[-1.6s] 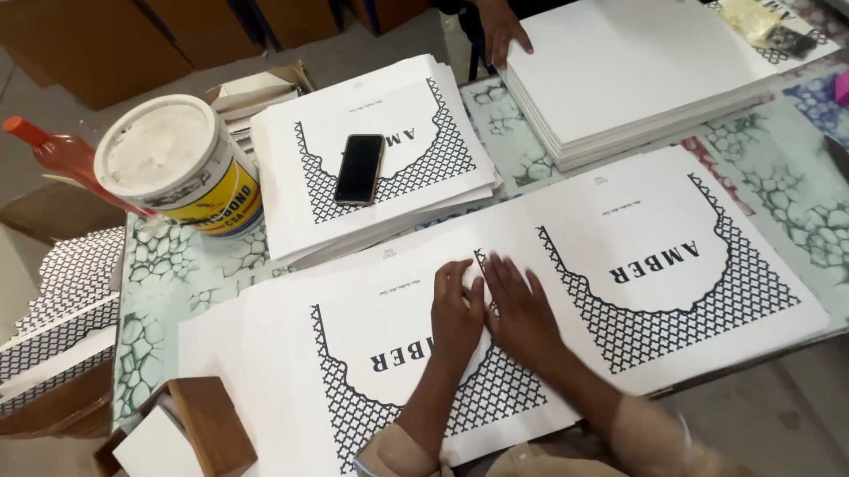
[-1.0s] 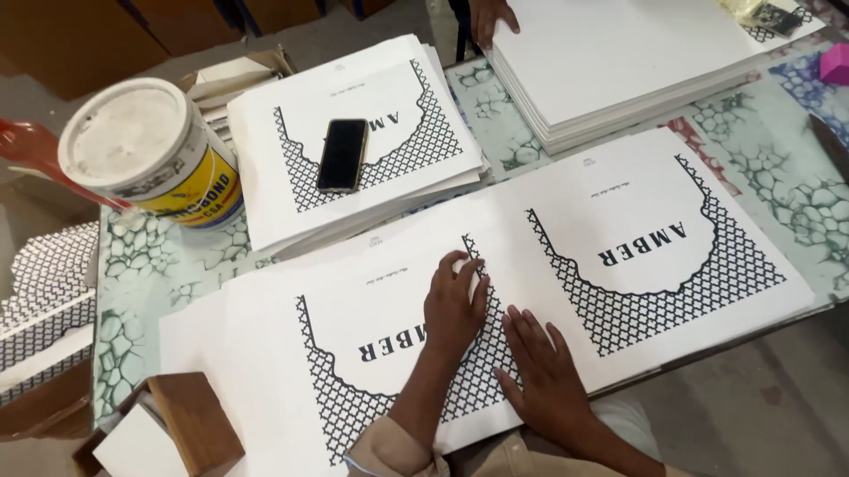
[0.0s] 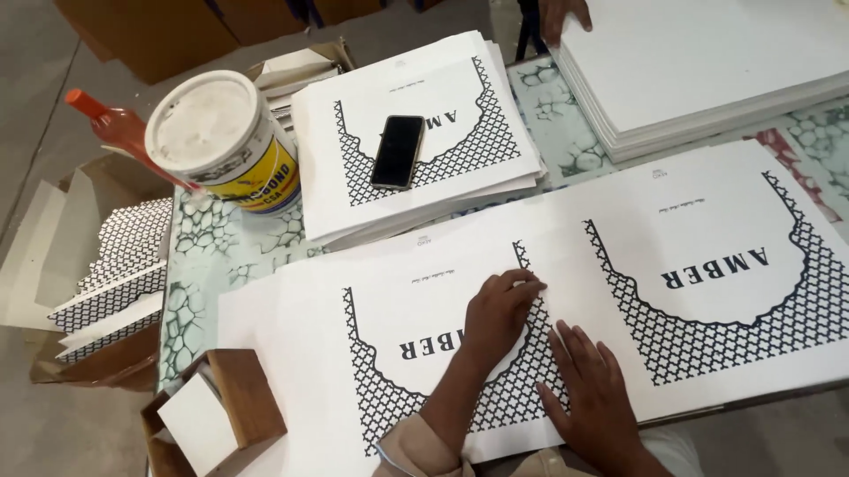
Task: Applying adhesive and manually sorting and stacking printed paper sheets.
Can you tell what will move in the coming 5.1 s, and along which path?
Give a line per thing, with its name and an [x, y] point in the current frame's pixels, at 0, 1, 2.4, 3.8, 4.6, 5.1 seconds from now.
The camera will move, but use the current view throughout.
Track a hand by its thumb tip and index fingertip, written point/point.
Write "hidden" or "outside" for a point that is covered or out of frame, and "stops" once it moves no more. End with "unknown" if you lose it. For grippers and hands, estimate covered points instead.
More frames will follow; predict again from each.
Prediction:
left hand: [536, 298]/[542, 288] [531, 286]/[534, 293] [536, 288]/[515, 300] [535, 294]/[520, 290] [511, 279]/[503, 260] [509, 272]/[499, 257]
right hand: [542, 385]/[556, 332] [542, 386]/[552, 334] [543, 388]/[555, 335] [539, 390]/[549, 336] [510, 282]/[507, 210] [513, 333]/[529, 264]

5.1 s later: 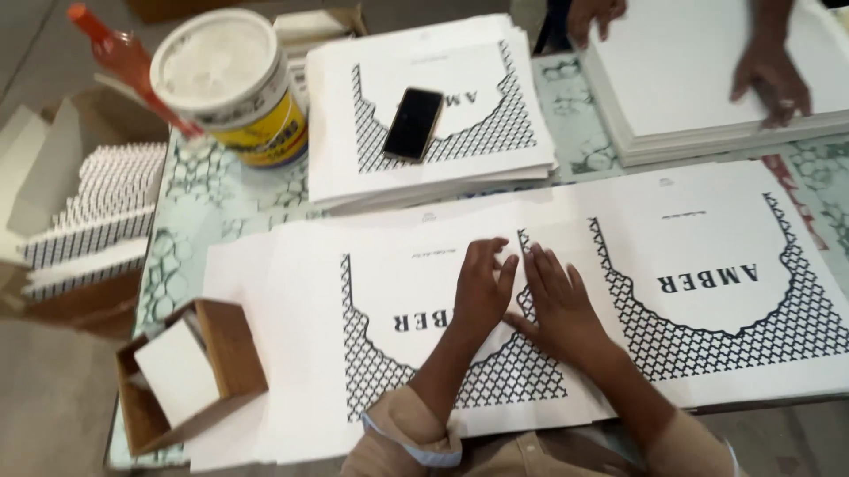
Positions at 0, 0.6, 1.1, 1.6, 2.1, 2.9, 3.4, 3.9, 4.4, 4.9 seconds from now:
left hand: [513, 258]/[505, 243] [525, 268]/[523, 255] [524, 268]/[524, 255] [522, 270]/[524, 257] [513, 266]/[524, 246] [493, 263]/[493, 270] [488, 251]/[504, 243] [521, 272]/[511, 286] [520, 271]/[511, 288] [506, 260]/[507, 289]
right hand: [509, 319]/[533, 254] [516, 369]/[545, 313] [524, 358]/[542, 312] [524, 345]/[538, 310] [568, 323]/[557, 303] [497, 381]/[491, 351] [559, 326]/[559, 309] [556, 334]/[533, 305] [556, 334]/[539, 302] [552, 335]/[549, 294]

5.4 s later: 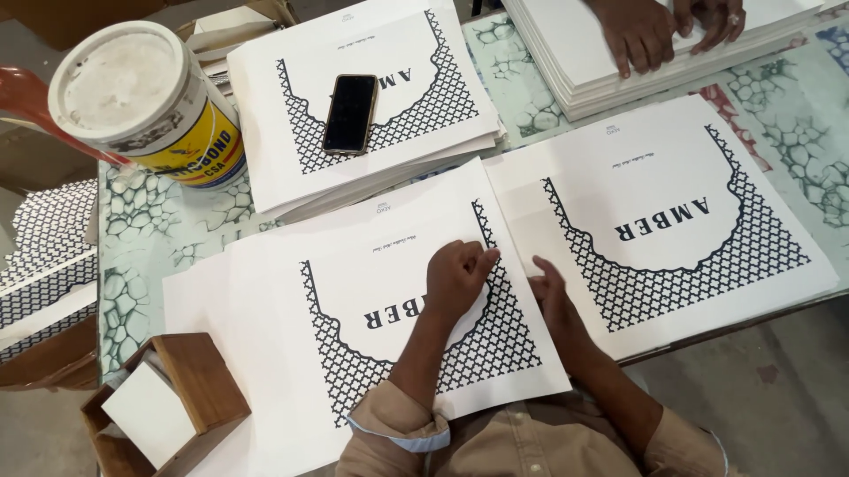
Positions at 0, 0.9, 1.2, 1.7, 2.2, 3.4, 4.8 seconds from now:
left hand: [490, 247]/[474, 272] [489, 246]/[483, 267] [489, 240]/[477, 261] [510, 256]/[497, 244] [483, 237]/[479, 214] [485, 250]/[486, 235] [494, 240]/[488, 244]
right hand: [523, 312]/[522, 270] [524, 301]/[519, 272] [519, 303]/[509, 275] [526, 301]/[525, 264] [514, 313]/[512, 270] [535, 285]/[529, 255] [527, 300]/[531, 257]

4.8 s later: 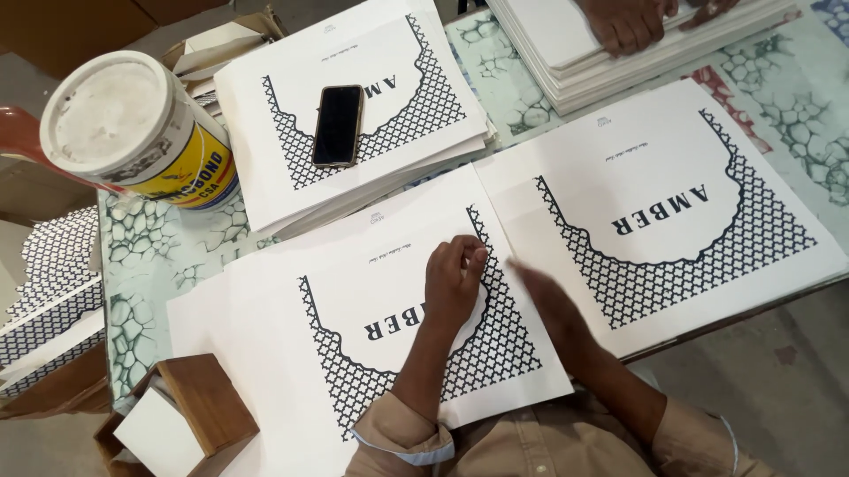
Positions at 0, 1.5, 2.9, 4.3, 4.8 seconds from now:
white paper sheet printed with AMBER and a black lattice pattern: [390, 314] [374, 319] [381, 317] [371, 321] [371, 321]
left hand: [485, 248]/[480, 251] [486, 256]/[480, 258] [485, 259]/[478, 229] [459, 243]/[444, 216] [459, 239]/[447, 219]
right hand: [523, 306]/[523, 262] [514, 298]/[508, 263] [507, 301]/[503, 261] [450, 226]/[454, 178] [479, 298]/[483, 246]

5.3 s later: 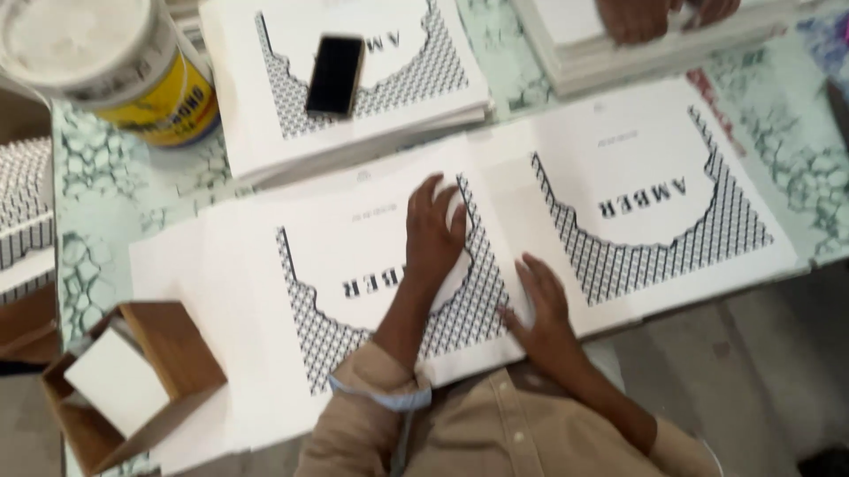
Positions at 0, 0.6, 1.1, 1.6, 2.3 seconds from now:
right hand: [502, 313]/[520, 266] [508, 286]/[512, 258] [496, 289]/[500, 251] [449, 194]/[459, 148] [446, 193]/[459, 149]

